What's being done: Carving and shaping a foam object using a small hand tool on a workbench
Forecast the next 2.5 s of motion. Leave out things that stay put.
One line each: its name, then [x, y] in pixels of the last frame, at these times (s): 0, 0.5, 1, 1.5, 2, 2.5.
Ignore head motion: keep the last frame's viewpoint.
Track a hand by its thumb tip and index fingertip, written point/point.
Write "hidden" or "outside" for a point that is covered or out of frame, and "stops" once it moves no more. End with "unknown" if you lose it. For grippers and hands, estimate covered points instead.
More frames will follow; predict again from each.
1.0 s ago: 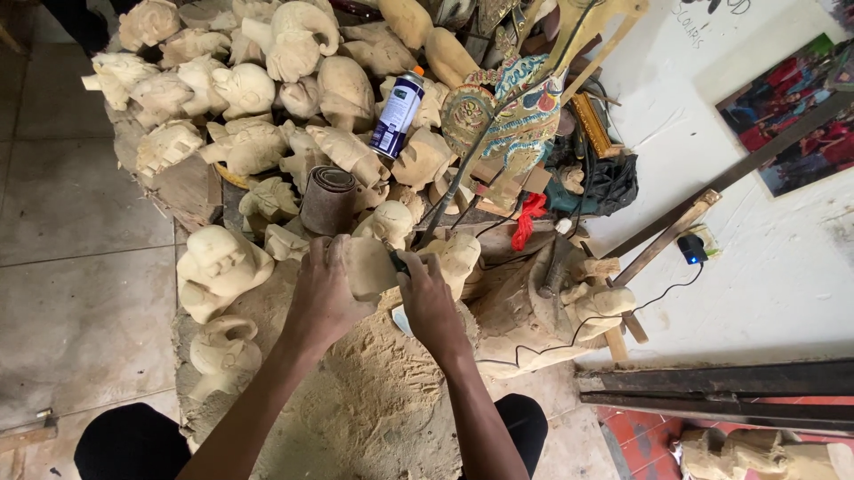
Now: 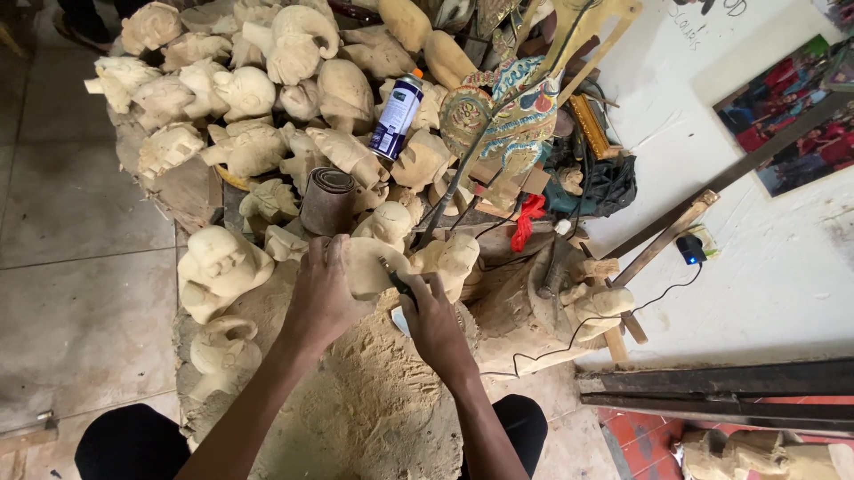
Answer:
small black corded rotary tool: [403, 285] [413, 283] [420, 283] [426, 290] [415, 295] [405, 291]
left hand: [372, 301]/[343, 237] [370, 300]/[341, 235] [371, 302]/[342, 237] [366, 300]/[335, 231] [361, 297]/[331, 231] [366, 298]/[322, 229]
right hand: [400, 299]/[396, 279] [410, 295]/[407, 277] [414, 291]/[412, 272] [417, 302]/[412, 282] [404, 302]/[400, 283] [396, 297]/[389, 272]

